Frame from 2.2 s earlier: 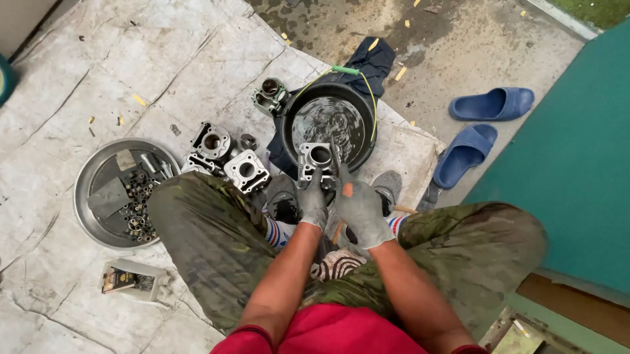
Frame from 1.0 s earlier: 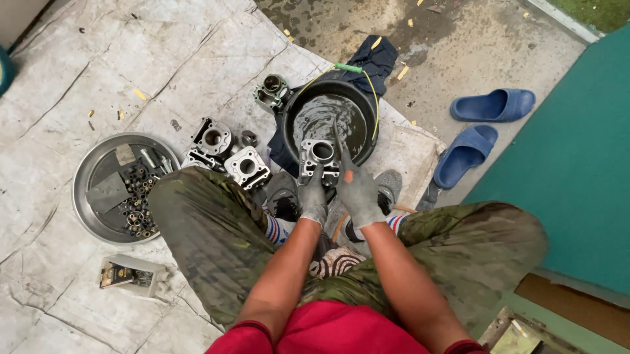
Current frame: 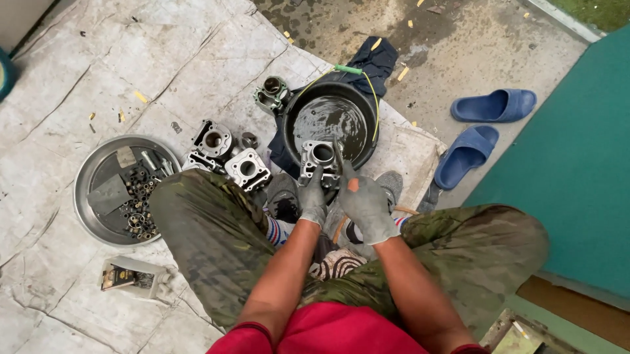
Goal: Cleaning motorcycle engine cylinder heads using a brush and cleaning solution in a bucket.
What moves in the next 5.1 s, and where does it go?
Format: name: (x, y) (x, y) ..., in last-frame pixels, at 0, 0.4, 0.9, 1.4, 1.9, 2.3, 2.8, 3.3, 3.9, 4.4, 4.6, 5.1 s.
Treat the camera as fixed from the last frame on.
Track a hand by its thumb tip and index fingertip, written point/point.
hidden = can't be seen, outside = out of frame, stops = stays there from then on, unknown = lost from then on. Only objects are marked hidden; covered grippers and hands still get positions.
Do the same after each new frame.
wire scrubbing brush: (339, 155) (339, 154) (341, 142) (338, 155) (343, 148) (352, 149) (348, 141) (348, 152) (345, 144) (341, 146) (355, 136) (352, 144)
right hand: (338, 182)/(345, 159) (342, 180)/(344, 162) (347, 163)/(351, 148) (343, 184)/(345, 161) (353, 175)/(353, 158) (359, 174)/(364, 163) (357, 166)/(361, 157) (357, 176)/(362, 166) (353, 170)/(357, 155) (348, 168)/(351, 151) (358, 160)/(362, 145) (358, 160)/(362, 151)

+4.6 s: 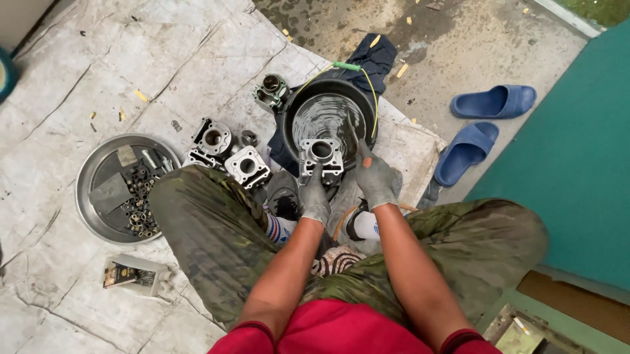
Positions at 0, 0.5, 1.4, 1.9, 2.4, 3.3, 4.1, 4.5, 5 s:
wire scrubbing brush: (353, 133) (351, 140) (336, 151) (345, 145) (339, 138) (345, 149) (345, 147) (353, 135) (354, 134)
right hand: (357, 156)/(361, 142) (357, 156)/(361, 147) (340, 169)/(340, 150) (361, 164)/(359, 152) (346, 161)/(347, 155) (358, 166)/(358, 156) (355, 163)/(355, 151) (354, 150)/(358, 146) (363, 147)/(366, 141)

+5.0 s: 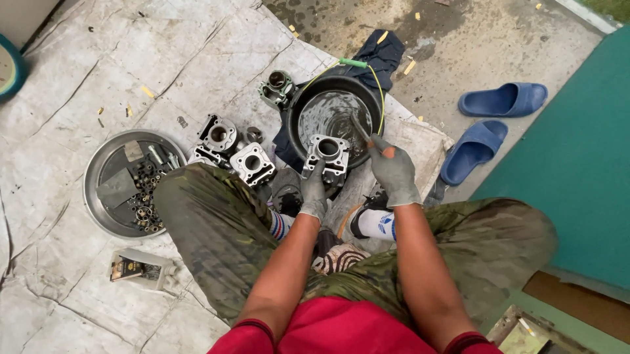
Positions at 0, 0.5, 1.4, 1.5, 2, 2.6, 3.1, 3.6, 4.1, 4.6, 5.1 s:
wire scrubbing brush: (361, 132) (351, 142) (367, 139) (360, 148) (350, 137) (352, 150) (355, 140) (343, 142) (345, 142) (344, 159) (346, 168)
right hand: (370, 145)/(373, 139) (355, 160)/(365, 155) (376, 166)/(380, 151) (370, 169)/(373, 156) (356, 168)/(357, 152) (360, 177)/(361, 163) (359, 153)/(360, 145) (351, 171)/(352, 152) (346, 173)/(348, 153) (341, 185)/(349, 185) (347, 196)/(354, 192)

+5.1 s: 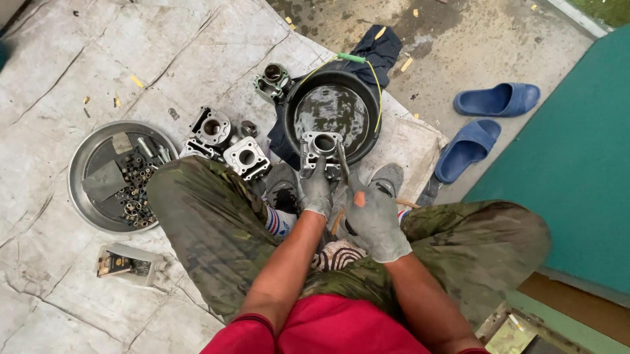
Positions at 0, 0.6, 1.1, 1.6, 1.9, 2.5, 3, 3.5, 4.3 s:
wire scrubbing brush: (343, 161) (345, 157) (343, 148) (345, 151) (354, 157) (361, 160) (357, 153) (356, 159) (338, 132)
right hand: (344, 189)/(351, 186) (349, 185)/(354, 178) (345, 179)/(349, 171) (349, 181)/(351, 171) (371, 178)/(372, 165) (375, 173)/(378, 164) (378, 172)/(379, 162) (376, 183)/(377, 171) (338, 164)/(340, 148)

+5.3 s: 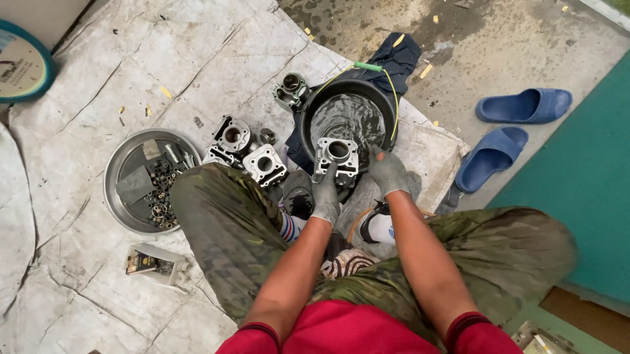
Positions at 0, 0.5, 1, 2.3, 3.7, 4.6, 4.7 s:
wire scrubbing brush: (368, 146) (355, 143) (357, 145) (360, 138) (351, 154) (364, 148) (364, 138)
right hand: (370, 151)/(371, 145) (360, 175)/(361, 155) (359, 173)/(361, 155) (364, 164)/(368, 147) (354, 181)/(353, 163) (369, 157)/(371, 153) (374, 154)/(374, 149)

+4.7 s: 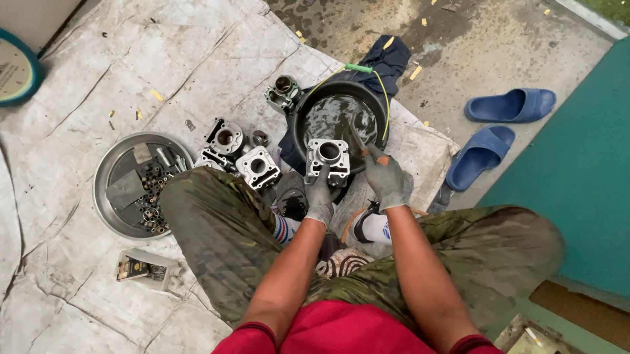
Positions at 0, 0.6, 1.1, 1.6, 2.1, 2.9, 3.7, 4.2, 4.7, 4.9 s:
wire scrubbing brush: (357, 139) (347, 142) (365, 145) (348, 139) (347, 140) (368, 139) (347, 152) (349, 134) stops
right hand: (367, 154)/(367, 150) (354, 174)/(355, 156) (367, 156)/(369, 148) (353, 170)/(354, 152) (353, 168)/(355, 152) (369, 154)/(372, 154) (348, 182)/(356, 171) (354, 165)/(353, 143) (344, 180)/(349, 162) (351, 166)/(351, 149)

